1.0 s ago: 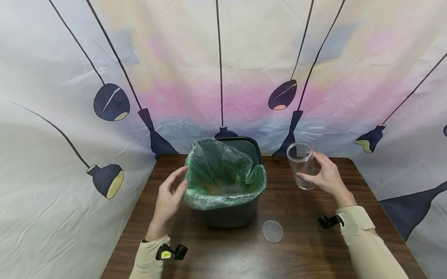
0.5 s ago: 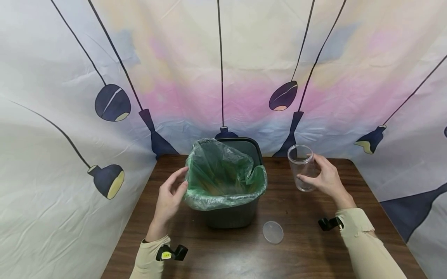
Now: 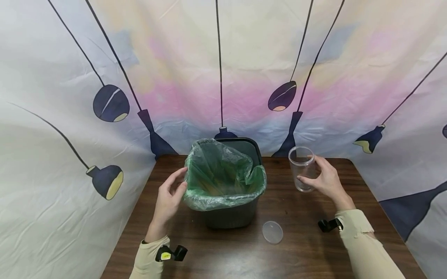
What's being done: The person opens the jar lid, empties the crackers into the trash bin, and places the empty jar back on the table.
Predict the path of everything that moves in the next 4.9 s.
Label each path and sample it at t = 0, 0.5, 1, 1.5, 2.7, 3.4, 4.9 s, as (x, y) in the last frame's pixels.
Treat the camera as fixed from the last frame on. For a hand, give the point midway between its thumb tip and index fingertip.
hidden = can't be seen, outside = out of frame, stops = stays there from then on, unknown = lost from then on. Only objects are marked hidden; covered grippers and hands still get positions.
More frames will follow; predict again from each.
clear plastic jar: (303, 169) (302, 170) (302, 171) (301, 172) (301, 175) (300, 178) (300, 182)
right hand: (298, 169) (298, 169) (297, 170) (297, 171) (296, 175) (295, 178) (295, 182)

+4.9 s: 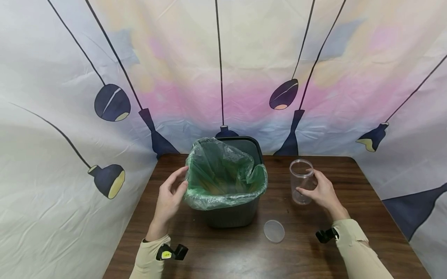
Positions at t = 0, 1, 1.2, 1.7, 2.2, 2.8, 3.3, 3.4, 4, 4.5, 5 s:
clear plastic jar: (302, 181) (300, 184) (301, 184) (301, 186) (301, 187) (302, 188) stops
right hand: (297, 181) (296, 183) (296, 183) (296, 185) (297, 186) (298, 186) (297, 188) (297, 189) stops

